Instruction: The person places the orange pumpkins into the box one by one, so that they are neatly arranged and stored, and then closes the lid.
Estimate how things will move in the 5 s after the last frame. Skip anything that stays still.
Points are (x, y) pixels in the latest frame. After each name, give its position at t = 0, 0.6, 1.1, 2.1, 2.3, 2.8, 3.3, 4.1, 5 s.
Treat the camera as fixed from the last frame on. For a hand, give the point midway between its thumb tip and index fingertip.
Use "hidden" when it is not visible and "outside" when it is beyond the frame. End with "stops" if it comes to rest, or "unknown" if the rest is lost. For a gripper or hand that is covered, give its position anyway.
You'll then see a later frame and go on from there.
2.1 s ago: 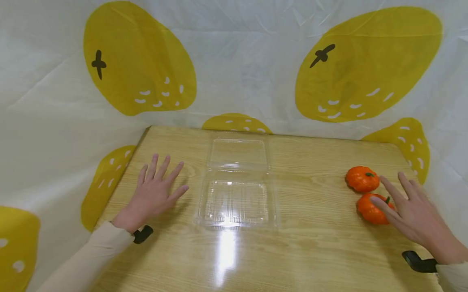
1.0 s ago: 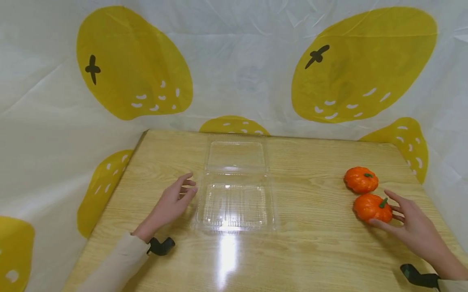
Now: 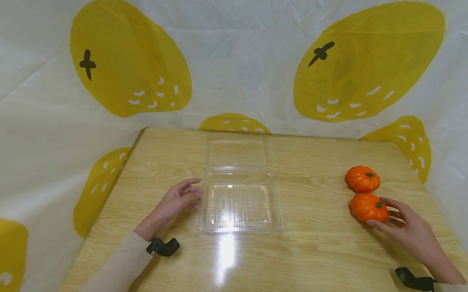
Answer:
small orange pumpkin: (369, 208) (362, 206) (353, 200) (327, 187) (322, 184) (307, 178) (294, 174) (279, 173) (257, 184)
right hand: (381, 212) (375, 210) (366, 205) (339, 191) (333, 189) (318, 182) (305, 177) (290, 176) (267, 187)

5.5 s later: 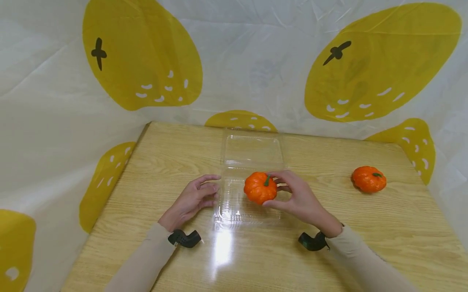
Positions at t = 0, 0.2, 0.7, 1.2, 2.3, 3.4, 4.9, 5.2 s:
small orange pumpkin: (260, 187) (256, 191) (249, 194) (245, 197) (241, 201) stops
right hand: (270, 191) (265, 194) (258, 198) (254, 200) (248, 204) (257, 199) (312, 178) (326, 177)

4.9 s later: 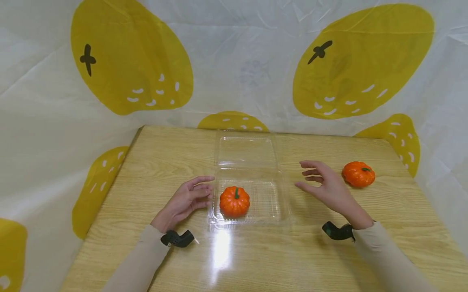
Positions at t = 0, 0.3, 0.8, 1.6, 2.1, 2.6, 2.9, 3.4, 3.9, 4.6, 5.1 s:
right hand: (303, 174) (315, 173) (340, 170) (370, 172) (377, 175) (377, 176) (376, 176) (372, 174) (369, 174) (367, 175) (362, 175)

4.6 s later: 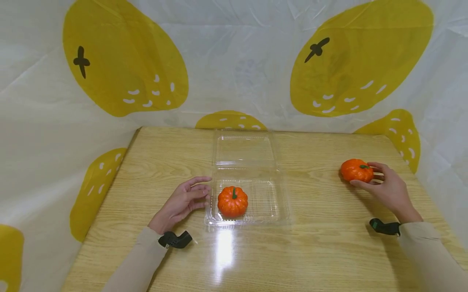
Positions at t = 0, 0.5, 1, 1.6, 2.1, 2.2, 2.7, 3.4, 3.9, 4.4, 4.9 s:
small orange pumpkin: (356, 171) (351, 171) (345, 170) (337, 168) (329, 168) (328, 168) (320, 168) (309, 169) (301, 171) (294, 172) (288, 173)
right hand: (367, 173) (362, 173) (356, 172) (347, 171) (340, 171) (338, 171) (330, 171) (319, 173) (312, 175) (305, 177) (298, 178)

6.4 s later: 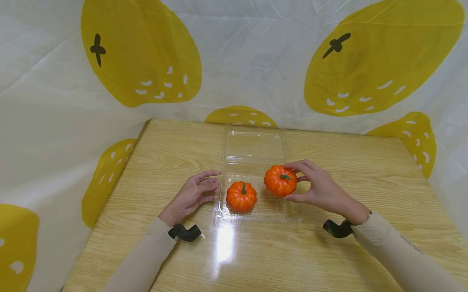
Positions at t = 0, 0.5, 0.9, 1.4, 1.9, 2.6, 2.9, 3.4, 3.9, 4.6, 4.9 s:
small orange pumpkin: (280, 181) (275, 184) (273, 188) (272, 191) (271, 195) (270, 199) (270, 199) (271, 203) stops
right hand: (290, 185) (284, 188) (281, 191) (280, 194) (280, 197) (279, 201) (279, 200) (281, 197) (284, 194) (292, 181) (296, 172)

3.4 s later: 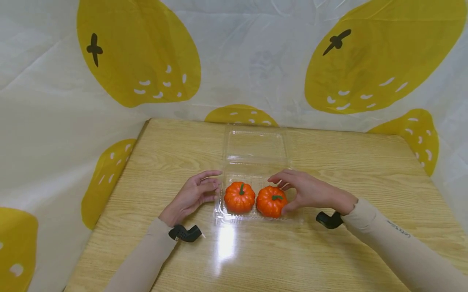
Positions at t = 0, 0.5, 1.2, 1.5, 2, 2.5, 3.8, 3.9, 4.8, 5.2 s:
right hand: (282, 197) (285, 194) (292, 181) (296, 171) (303, 158) (306, 152) (302, 147) (301, 147) (296, 144) (294, 146)

